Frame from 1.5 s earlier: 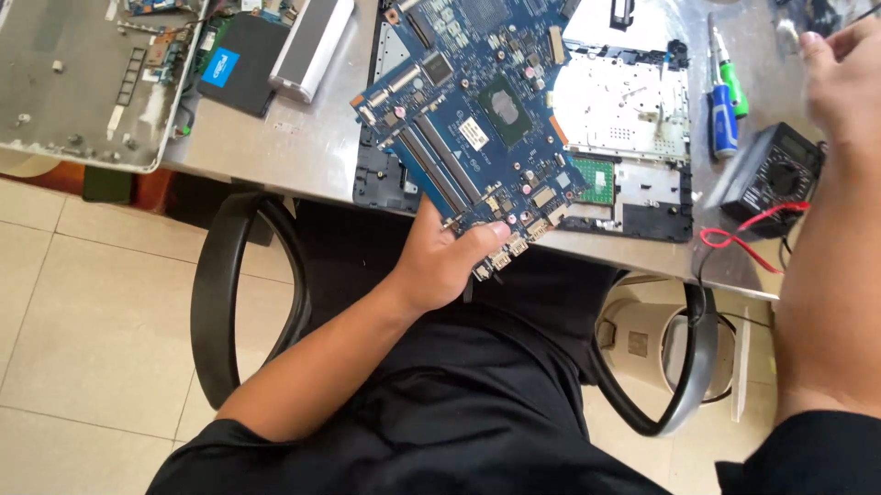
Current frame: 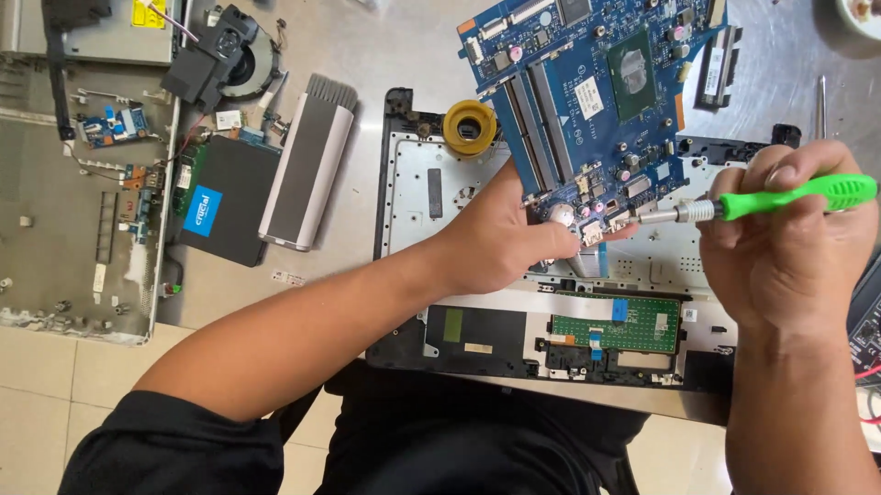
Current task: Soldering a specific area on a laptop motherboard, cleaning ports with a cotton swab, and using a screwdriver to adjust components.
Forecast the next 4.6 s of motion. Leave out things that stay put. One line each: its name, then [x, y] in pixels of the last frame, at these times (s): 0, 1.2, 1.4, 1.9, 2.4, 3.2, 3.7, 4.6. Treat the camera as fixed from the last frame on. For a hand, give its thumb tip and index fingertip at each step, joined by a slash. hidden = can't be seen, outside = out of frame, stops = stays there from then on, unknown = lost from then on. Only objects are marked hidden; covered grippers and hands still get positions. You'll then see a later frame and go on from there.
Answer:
blue laptop motherboard: [595, 94] [602, 122] stops
green-handled screwdriver: [750, 203] [730, 272] [730, 272] [730, 275] [732, 271] [733, 266] stops
left hand: [583, 239]/[598, 162] [614, 258]/[554, 282] [615, 250]/[579, 273] [616, 254]/[565, 277] [619, 246]/[603, 269] [619, 244]/[620, 247] [617, 249]/[605, 260] [616, 252]/[577, 270]
right hand: [794, 206]/[773, 188] [712, 280]/[744, 258] [710, 280]/[743, 257] [705, 282]/[742, 257] [712, 281]/[741, 255] [714, 275]/[743, 253] stops

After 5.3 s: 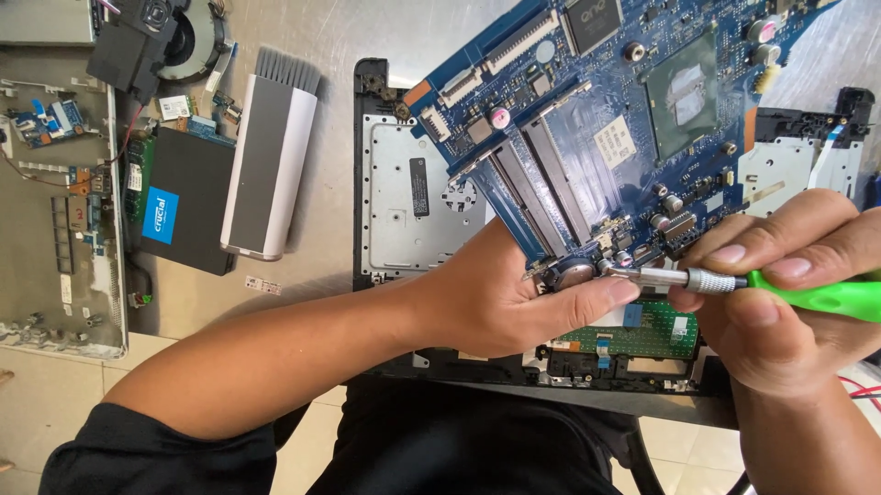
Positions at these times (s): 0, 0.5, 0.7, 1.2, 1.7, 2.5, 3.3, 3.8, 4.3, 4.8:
green-handled screwdriver: [764, 283] [762, 285] [760, 284] [768, 286] [762, 291] [761, 291] [794, 286] [775, 289] stops
left hand: [625, 292]/[591, 292] [624, 294]/[576, 309] [626, 292]/[622, 288] [622, 301]/[552, 316] [627, 294]/[633, 289] [629, 294]/[635, 275] [628, 299]/[593, 270] [631, 289]/[547, 308] [634, 281]/[561, 308] [631, 284]/[539, 305]
right hand: [746, 301]/[784, 275] [743, 300]/[786, 277] [736, 300]/[783, 277] [748, 299]/[788, 278] [738, 303]/[784, 280] [735, 304]/[781, 282] [779, 305]/[810, 288] [756, 301]/[800, 289] [754, 299]/[793, 286] [753, 300]/[793, 287]

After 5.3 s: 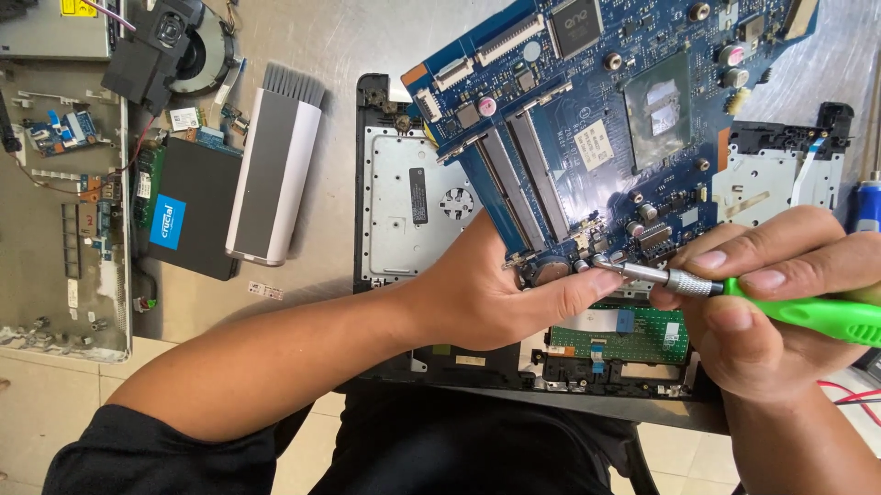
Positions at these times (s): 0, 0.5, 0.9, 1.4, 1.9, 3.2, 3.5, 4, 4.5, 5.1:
left hand: [615, 289]/[523, 309] [612, 294]/[520, 306] [613, 286]/[536, 304] [606, 293]/[514, 298] [611, 287]/[539, 299] [613, 287]/[552, 302] [612, 286]/[562, 297] [612, 286]/[563, 296] [612, 287]/[571, 293] [612, 288]/[557, 305]
right hand: [737, 301]/[770, 284] [739, 296]/[775, 281] [739, 300]/[774, 282] [743, 300]/[784, 285] [742, 302]/[783, 289] [736, 299]/[778, 290] [735, 298]/[777, 290] [734, 296]/[778, 284] [733, 300]/[774, 288] [712, 303]/[756, 291]

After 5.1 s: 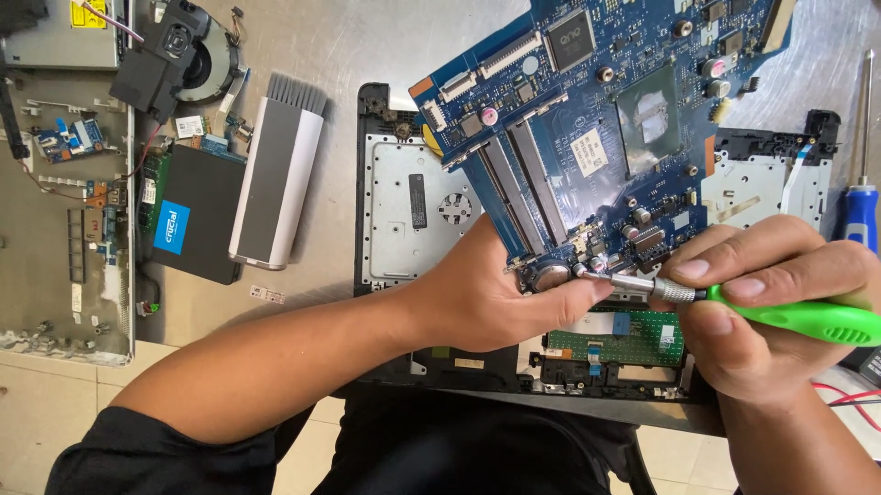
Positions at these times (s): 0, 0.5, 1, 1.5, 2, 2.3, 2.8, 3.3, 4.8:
green-handled screwdriver: [725, 298] [719, 300] [746, 286] [761, 285] [762, 300] [810, 312] [795, 278] [768, 291] [768, 303]
left hand: [609, 288]/[556, 305] [604, 289]/[572, 302] [611, 294]/[562, 300] [611, 295]/[599, 280] [611, 320]/[510, 311] [600, 317]/[516, 309] [575, 246]/[585, 232] [578, 256]/[585, 242] [580, 259]/[589, 245]
right hand: [706, 303]/[748, 290] [701, 305]/[738, 288] [738, 296]/[767, 277] [779, 300]/[787, 274] [794, 322]/[781, 279] outside/[804, 284] [812, 290]/[817, 268] [771, 302]/[795, 284] [756, 300]/[796, 307]

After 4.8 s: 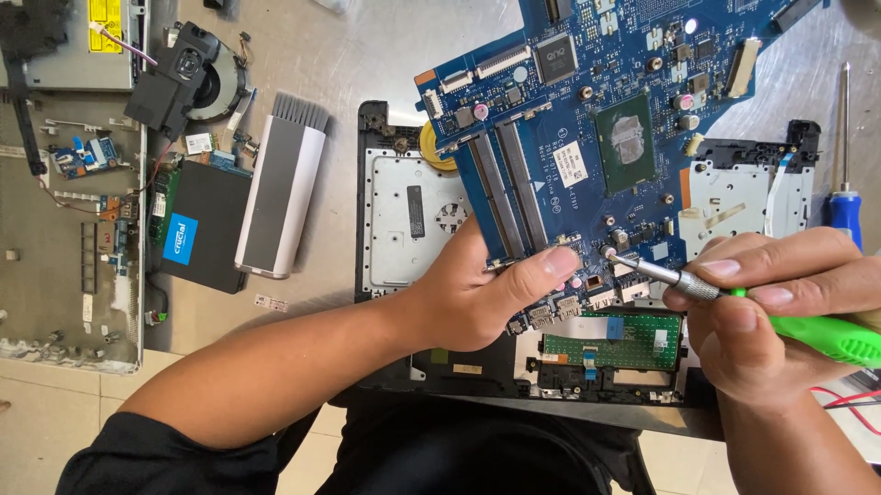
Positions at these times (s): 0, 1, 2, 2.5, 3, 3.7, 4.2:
left hand: [565, 261]/[575, 248] [562, 251]/[567, 232] [566, 259]/[573, 248] [566, 257]/[576, 255] [564, 259]/[578, 240] [566, 260]/[580, 249] [566, 260]/[580, 252]
right hand: [737, 299]/[775, 306] [715, 295]/[755, 297] [730, 296]/[765, 301] [737, 293]/[774, 297] [728, 293]/[764, 293] [734, 295]/[774, 293] [737, 294]/[774, 292]

